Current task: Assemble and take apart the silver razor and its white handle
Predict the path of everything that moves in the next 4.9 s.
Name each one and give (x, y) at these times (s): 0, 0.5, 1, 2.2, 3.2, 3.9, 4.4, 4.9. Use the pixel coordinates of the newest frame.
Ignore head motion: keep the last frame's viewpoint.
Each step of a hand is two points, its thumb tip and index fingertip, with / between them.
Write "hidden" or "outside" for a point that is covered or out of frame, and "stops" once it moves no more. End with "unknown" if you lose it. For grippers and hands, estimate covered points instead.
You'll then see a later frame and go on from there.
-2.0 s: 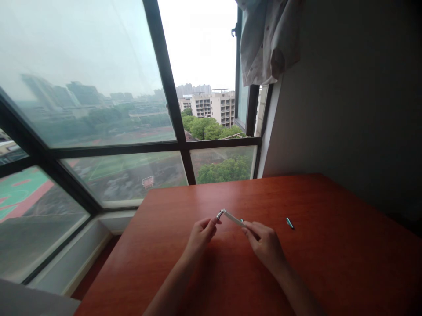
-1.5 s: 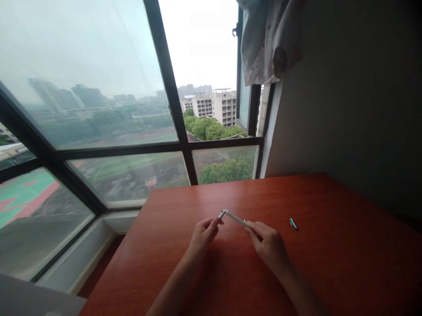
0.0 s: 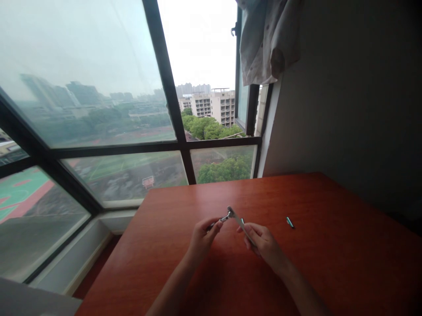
right hand: (245, 225)/(238, 233) (244, 226)/(237, 235) (245, 225)/(238, 232) (245, 226)/(239, 222) (244, 226)/(239, 221) (244, 226)/(239, 221) (244, 225)/(239, 223) (244, 226)/(239, 233)

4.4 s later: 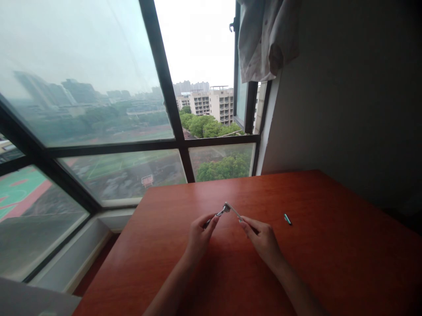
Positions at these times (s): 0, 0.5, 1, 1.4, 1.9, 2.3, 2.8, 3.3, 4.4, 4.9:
white toothbrush: (244, 222) (242, 224) (243, 223) (242, 224) (269, 213) (278, 220) (278, 219) (279, 224) stops
right hand: (242, 223)/(237, 221) (243, 223)/(237, 230) (243, 222)/(236, 225) (242, 223)/(236, 229) (268, 213)/(266, 210) (278, 219)/(276, 218) (277, 217)/(276, 213) (245, 227)/(242, 222) (244, 222)/(243, 216) (242, 219)/(240, 209)

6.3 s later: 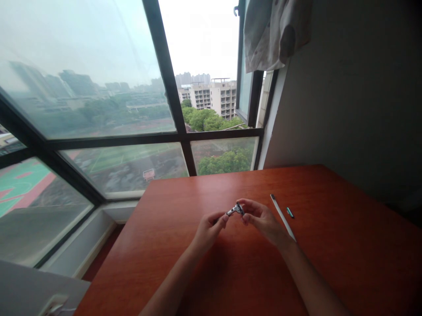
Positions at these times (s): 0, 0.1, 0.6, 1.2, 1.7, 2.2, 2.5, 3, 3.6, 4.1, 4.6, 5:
silver razor handle: (227, 214) (227, 214) (227, 216) (227, 216) (225, 212) (224, 214) (229, 219) (257, 211) (269, 208) (270, 208) (272, 214) (272, 214)
razor blade cartridge: (240, 208) (240, 208) (241, 209) (240, 210) (237, 204) (231, 197) (236, 198) (250, 192) (262, 197) stops
left hand: (229, 217)/(232, 222) (229, 217)/(232, 222) (230, 218)/(233, 222) (230, 218)/(234, 222) (228, 215)/(231, 216) (225, 211)/(230, 212) (229, 215)/(232, 216) (227, 214)/(227, 214) (227, 218)/(228, 213) (228, 219)/(229, 214) (229, 221)/(232, 218) (228, 224)/(235, 221)
right hand: (243, 217)/(238, 203) (243, 217)/(238, 203) (243, 220)/(239, 204) (242, 219)/(237, 204) (241, 214)/(237, 202) (233, 214)/(230, 210) (233, 212)/(229, 211) (254, 204)/(254, 206) (269, 206)/(269, 210) (267, 204)/(267, 206) (235, 219)/(230, 220) (233, 221)/(228, 223)

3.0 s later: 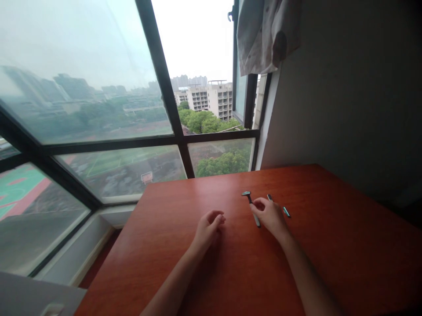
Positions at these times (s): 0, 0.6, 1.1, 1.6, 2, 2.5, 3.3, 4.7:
silver razor handle: (254, 212) (266, 208) (267, 208) (269, 214) stops
razor blade cartridge: (247, 193) (259, 198) stops
left hand: (224, 215)/(225, 215) (225, 220)/(226, 214) (226, 220)/(227, 216) (227, 223)/(230, 219) (227, 226)/(233, 222) (229, 226)/(234, 226) stops
right hand: (251, 205)/(251, 207) (266, 207)/(267, 211) (264, 205)/(264, 206) (233, 220)/(228, 222) (231, 222)/(226, 224) (233, 222)/(230, 224) stops

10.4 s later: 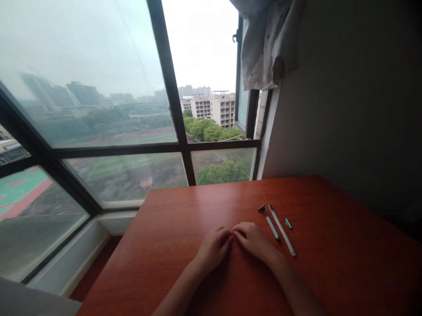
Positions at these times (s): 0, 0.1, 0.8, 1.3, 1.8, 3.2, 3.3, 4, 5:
silver razor handle: (271, 226) (271, 226) (271, 226) (271, 226) (271, 226) (271, 226) (271, 226) (259, 225) (228, 231)
white toothbrush: (282, 229) (282, 229) (282, 229) (282, 229) (282, 229) (282, 229) (282, 229) (264, 231) (233, 236)
razor blade cartridge: (261, 208) (261, 208) (261, 208) (261, 208) (261, 208) (261, 208) (261, 208) (256, 209) (222, 213)
razor blade cartridge: (288, 224) (288, 224) (288, 224) (288, 224) (288, 224) (288, 224) (286, 224) (268, 223) (237, 227)
left hand: (232, 238)/(236, 240) (232, 238)/(236, 239) (231, 238)/(236, 239) (231, 238)/(235, 239) (230, 238)/(235, 239) (231, 239)/(235, 241) (232, 238)/(235, 240) (231, 236)/(235, 237) (231, 242)/(232, 226)
right hand: (236, 232)/(232, 237) (236, 232)/(232, 236) (236, 232)/(232, 236) (236, 232)/(233, 237) (236, 232)/(232, 236) (262, 213)/(256, 212) (274, 213)/(269, 212) (269, 225)/(260, 217) (239, 230)/(234, 224)

